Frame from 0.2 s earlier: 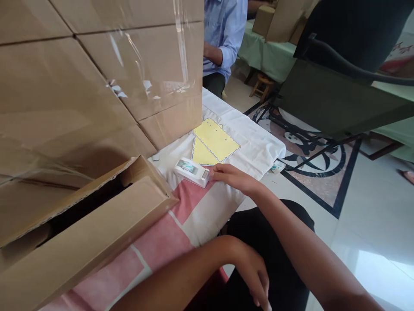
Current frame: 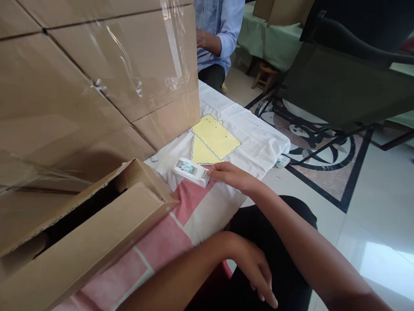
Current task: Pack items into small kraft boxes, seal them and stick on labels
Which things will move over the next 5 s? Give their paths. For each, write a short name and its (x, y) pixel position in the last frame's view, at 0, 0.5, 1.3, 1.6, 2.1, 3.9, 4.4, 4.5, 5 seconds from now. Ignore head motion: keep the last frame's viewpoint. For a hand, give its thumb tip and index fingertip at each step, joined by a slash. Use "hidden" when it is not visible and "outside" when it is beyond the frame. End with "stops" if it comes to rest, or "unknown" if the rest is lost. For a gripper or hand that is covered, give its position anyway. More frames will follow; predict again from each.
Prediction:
small kraft box with dark purple contents: (91, 233) (91, 233) (91, 233) (91, 233) (91, 233) (91, 233) (91, 233) (91, 233) (96, 226)
left hand: outside/(263, 303) outside/(261, 301) (267, 304)/(254, 289) (267, 302)/(254, 287) (264, 298)/(251, 284) outside unknown
right hand: (205, 173)/(216, 178) (206, 176)/(216, 176) (204, 177)/(210, 187) (204, 176)/(210, 187) (203, 174)/(210, 187) outside outside outside (40, 271)/(24, 243)

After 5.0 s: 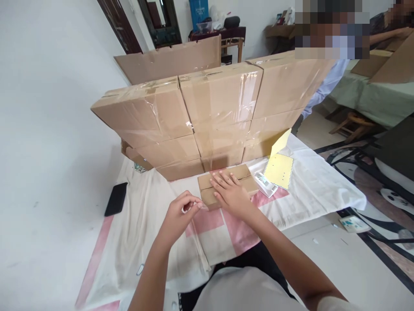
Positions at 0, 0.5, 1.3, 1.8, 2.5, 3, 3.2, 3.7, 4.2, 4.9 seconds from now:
small kraft box with dark purple contents: (227, 186) (227, 185) (226, 185) (223, 187) (223, 188) (224, 198) (265, 224) (330, 154) (293, 133) hidden
small kraft box: (131, 153) (131, 153) (131, 153) (131, 153) (131, 153) (131, 153) (131, 153) (131, 153) (131, 153) (127, 140)
left hand: (201, 202)/(202, 206) (207, 187)/(207, 188) (211, 185)/(204, 173) (209, 190)/(200, 176) (205, 185)/(201, 177) (205, 194)/(203, 184) (222, 206)/(220, 195) (200, 214)/(196, 218) (142, 225)/(142, 228) (141, 166)/(138, 166)
right hand: (215, 191)/(209, 179) (215, 190)/(210, 179) (215, 190)/(210, 180) (222, 193)/(219, 181) (267, 198)/(270, 179) (249, 221)/(247, 185) (296, 252)/(309, 219) (327, 165)/(357, 159) (292, 124)/(304, 116) (125, 160)/(128, 143)

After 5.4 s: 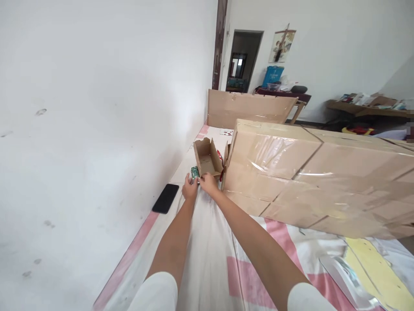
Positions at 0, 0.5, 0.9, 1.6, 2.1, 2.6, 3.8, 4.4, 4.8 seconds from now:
small kraft box: (208, 160) (197, 178) (266, 271) outside outside (290, 302) (272, 281) (268, 277) (266, 278)
green and white drink carton: (194, 175) (183, 199) (164, 307) outside (265, 285) (248, 278) hidden hidden hidden
left hand: (196, 178)/(190, 175) (180, 193)/(180, 193) outside/(164, 280) outside outside outside (244, 287)/(249, 272) (257, 290)/(251, 273) outside/(261, 280)
right hand: (198, 178)/(199, 181) (205, 212)/(204, 215) outside outside (286, 297)/(273, 290) (253, 292)/(248, 285) (323, 300)/(310, 294) (319, 295)/(306, 290) (323, 297)/(304, 290)

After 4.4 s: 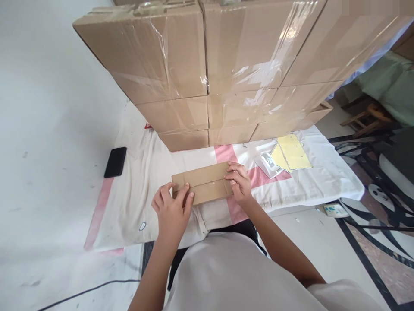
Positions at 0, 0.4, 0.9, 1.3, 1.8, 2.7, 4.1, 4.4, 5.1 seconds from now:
small kraft box: (202, 183) (202, 185) (201, 178) (205, 178) (216, 173) stops
left hand: (189, 194)/(188, 186) (204, 201)/(195, 187) (204, 190)/(200, 175) (211, 187)/(205, 176) (276, 177)/(267, 156) (274, 178)/(268, 156) (275, 177)/(268, 157) stops
right hand: (231, 180)/(224, 180) (232, 180)/(223, 181) (290, 165)/(280, 167) (279, 162)/(278, 169) (272, 161)/(277, 167) (282, 174)/(280, 180) (278, 173)/(281, 180) (278, 175)/(278, 176) (278, 175)/(277, 179)

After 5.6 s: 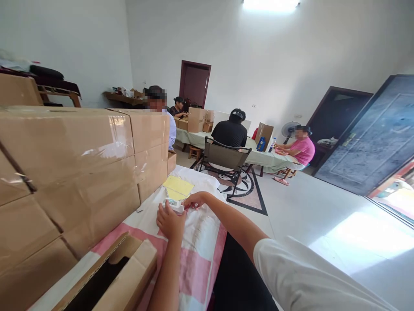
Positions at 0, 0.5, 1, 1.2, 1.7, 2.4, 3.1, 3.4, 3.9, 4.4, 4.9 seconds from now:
left hand: (182, 210)/(167, 201) (182, 209)/(167, 200) (182, 210)/(165, 200) (181, 208)/(164, 200) (180, 209)/(170, 200) (169, 216)/(168, 199) stops
right hand: (182, 206)/(184, 209) (181, 208)/(184, 208) (180, 205)/(184, 207) (178, 204)/(183, 206) (176, 196)/(185, 202) (186, 205)/(181, 203) (183, 203)/(185, 202) (186, 201)/(186, 200) (183, 204)/(183, 203) (183, 203)/(187, 203) (184, 203)/(187, 197)

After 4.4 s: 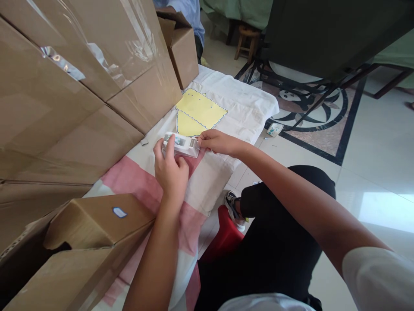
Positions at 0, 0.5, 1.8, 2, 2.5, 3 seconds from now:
left hand: (177, 162)/(173, 136) (177, 162)/(173, 136) (177, 161)/(174, 136) (177, 161)/(174, 136) (177, 161)/(174, 136) (174, 153)/(162, 137)
right hand: (199, 146)/(203, 148) (200, 146)/(204, 137) (198, 145)/(206, 138) (198, 147)/(206, 141) (201, 150)/(209, 144) (187, 153)/(201, 146)

